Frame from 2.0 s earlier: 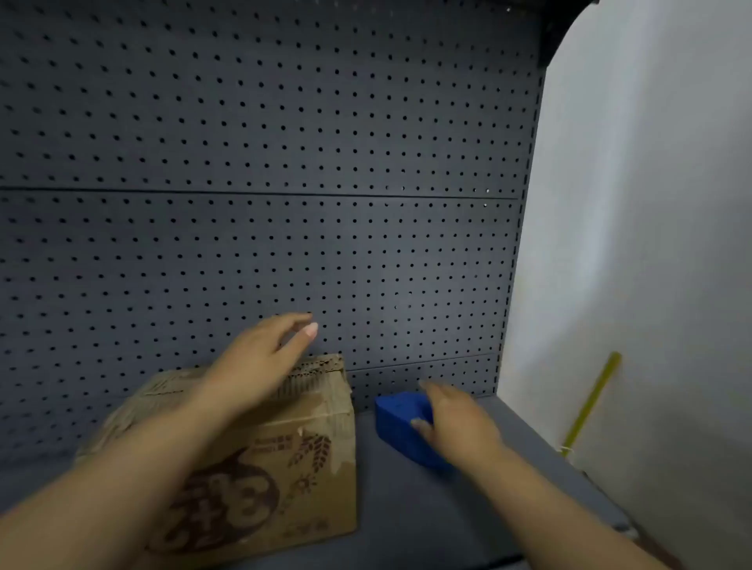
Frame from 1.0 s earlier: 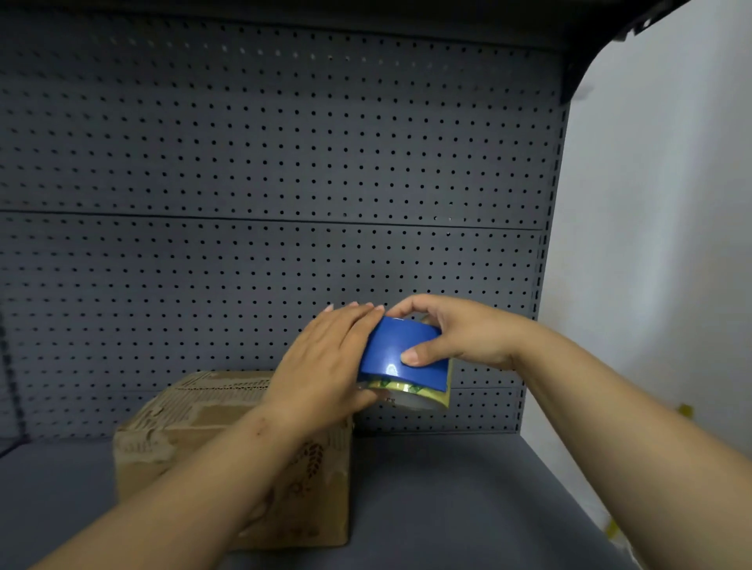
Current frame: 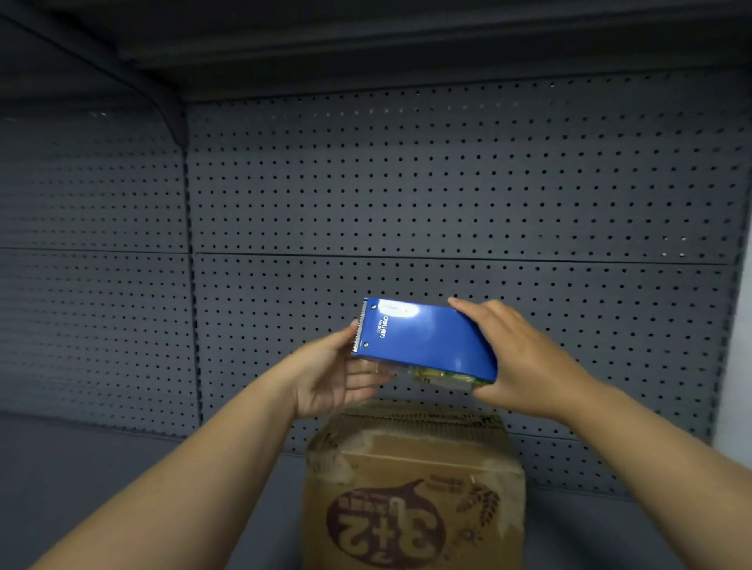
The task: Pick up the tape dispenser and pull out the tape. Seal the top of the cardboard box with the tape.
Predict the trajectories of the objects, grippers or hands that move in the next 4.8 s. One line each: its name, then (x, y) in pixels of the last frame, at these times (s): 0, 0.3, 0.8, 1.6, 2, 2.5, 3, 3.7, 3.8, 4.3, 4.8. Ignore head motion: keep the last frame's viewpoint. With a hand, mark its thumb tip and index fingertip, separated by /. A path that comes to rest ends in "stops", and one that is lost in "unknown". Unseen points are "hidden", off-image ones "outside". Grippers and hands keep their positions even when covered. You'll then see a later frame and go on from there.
blue tape dispenser: (428, 341) (398, 337) (393, 345) (432, 390) (432, 398) (432, 400) (487, 406) (521, 416) (524, 417) (542, 428) (655, 463)
left hand: (359, 320)/(387, 350) (349, 339)/(353, 339) (341, 337)/(344, 335) (323, 407)/(311, 411) (314, 424)/(321, 436) (363, 411)/(356, 395) (363, 411)/(353, 398) (383, 404)/(390, 371) (423, 405)/(418, 384) (429, 419)/(419, 400) (428, 420)/(418, 402)
right hand: (462, 381)/(445, 291) (431, 373)/(411, 293) (423, 385)/(387, 309) (455, 408)/(415, 349) (438, 416)/(409, 352) (455, 427)/(403, 369) (523, 425)/(465, 369) (550, 438)/(495, 386) (544, 447)/(494, 385) (575, 456)/(529, 395) (701, 508)/(632, 428)

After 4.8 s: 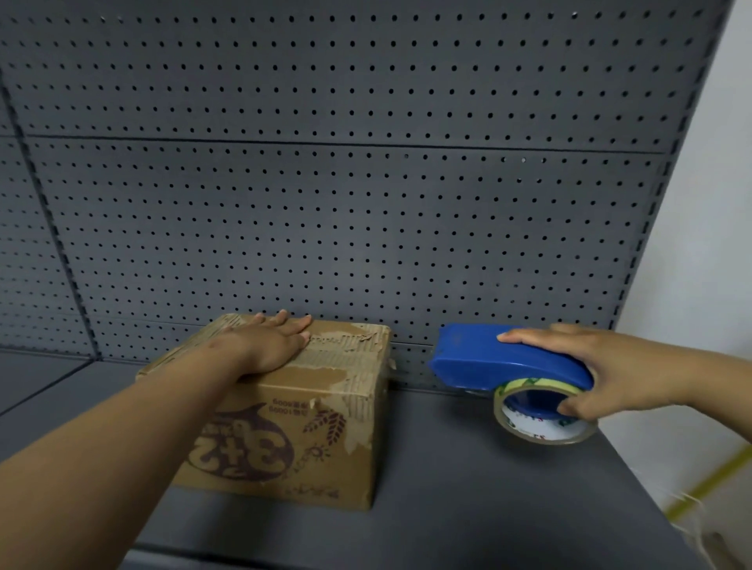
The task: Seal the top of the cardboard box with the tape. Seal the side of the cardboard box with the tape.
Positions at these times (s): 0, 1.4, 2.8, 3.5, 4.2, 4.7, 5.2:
blue tape dispenser: (513, 370) (462, 364) (392, 220) (149, 178) outside outside (36, 318)
left hand: (308, 332)/(308, 313) (310, 333)/(310, 315) (222, 304)/(219, 323) (162, 152)/(183, 177) (116, 213)/(108, 208) (163, 233)/(151, 238) (248, 301)/(230, 303)
right hand: (550, 413)/(495, 335) (469, 366)/(405, 344) (400, 253)/(387, 171) (167, 231)/(144, 146) outside outside (14, 337)/(84, 268)

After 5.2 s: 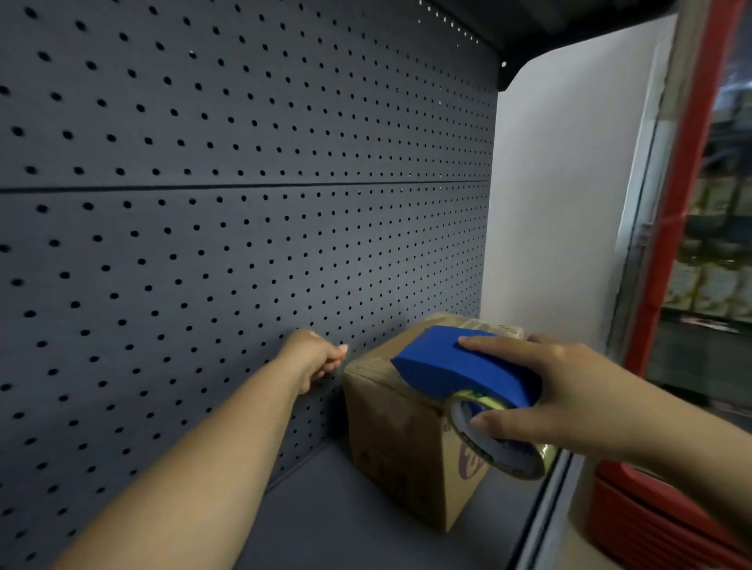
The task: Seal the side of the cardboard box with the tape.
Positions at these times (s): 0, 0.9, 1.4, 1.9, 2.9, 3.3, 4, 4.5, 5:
blue tape dispenser: (472, 385) (487, 402) (486, 411) (602, 507) (646, 521) (597, 517) (606, 497) (614, 510) (661, 535)
left hand: (347, 351)/(342, 360) (385, 371)/(391, 344) (364, 367)/(377, 360) (363, 367)/(368, 350) (419, 370)/(377, 363) (414, 371)/(373, 366) stops
right hand: (469, 420)/(442, 326) (480, 441)/(459, 345) (491, 478)/(463, 357) outside/(549, 438) outside/(590, 446) (598, 563)/(538, 465) (578, 500)/(527, 447) (593, 501)/(545, 461) (606, 527)/(577, 490)

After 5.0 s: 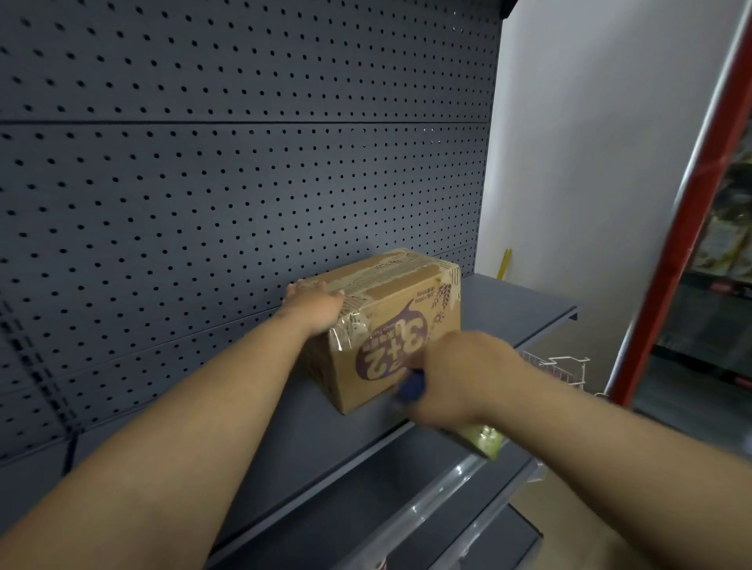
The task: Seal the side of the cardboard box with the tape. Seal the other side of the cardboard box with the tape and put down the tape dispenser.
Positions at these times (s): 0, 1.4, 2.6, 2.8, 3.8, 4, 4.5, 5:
blue tape dispenser: (447, 405) (466, 199) (472, 185) (492, 186) (490, 253) (490, 256) (493, 261) (521, 282)
left hand: (339, 290)/(318, 284) (408, 184)/(423, 226) (422, 157)/(416, 156) (423, 141)/(418, 141) (390, 257)/(390, 262) (391, 251)/(388, 258) (428, 250)/(423, 262) (425, 252)/(419, 259)
right hand: (396, 389)/(402, 371) (463, 233)/(481, 161) (465, 221)/(484, 162) (480, 226)/(505, 163) (478, 268)/(488, 219) (478, 270)/(488, 222) (484, 274)/(492, 227) (514, 303)/(516, 245)

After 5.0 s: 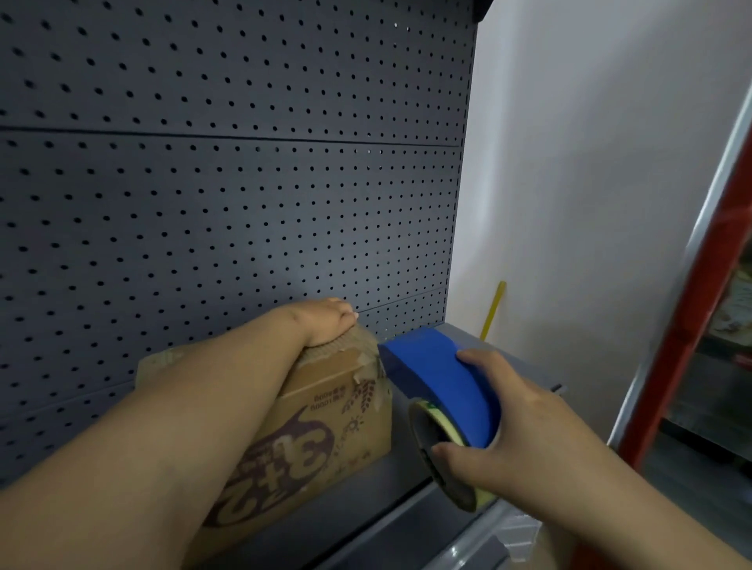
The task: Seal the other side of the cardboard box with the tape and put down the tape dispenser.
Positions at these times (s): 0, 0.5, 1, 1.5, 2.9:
blue tape dispenser: (444, 402) (473, 462) (449, 432) (477, 338) (459, 370)
left hand: (354, 312)/(353, 316) (352, 312)/(344, 311) (391, 336)/(373, 324) (392, 335)/(374, 315) (88, 420)/(124, 385)
right hand: (425, 446)/(443, 337) (462, 520)/(453, 390) (432, 443)/(420, 378) (461, 372)/(469, 303) (387, 304)/(357, 306)

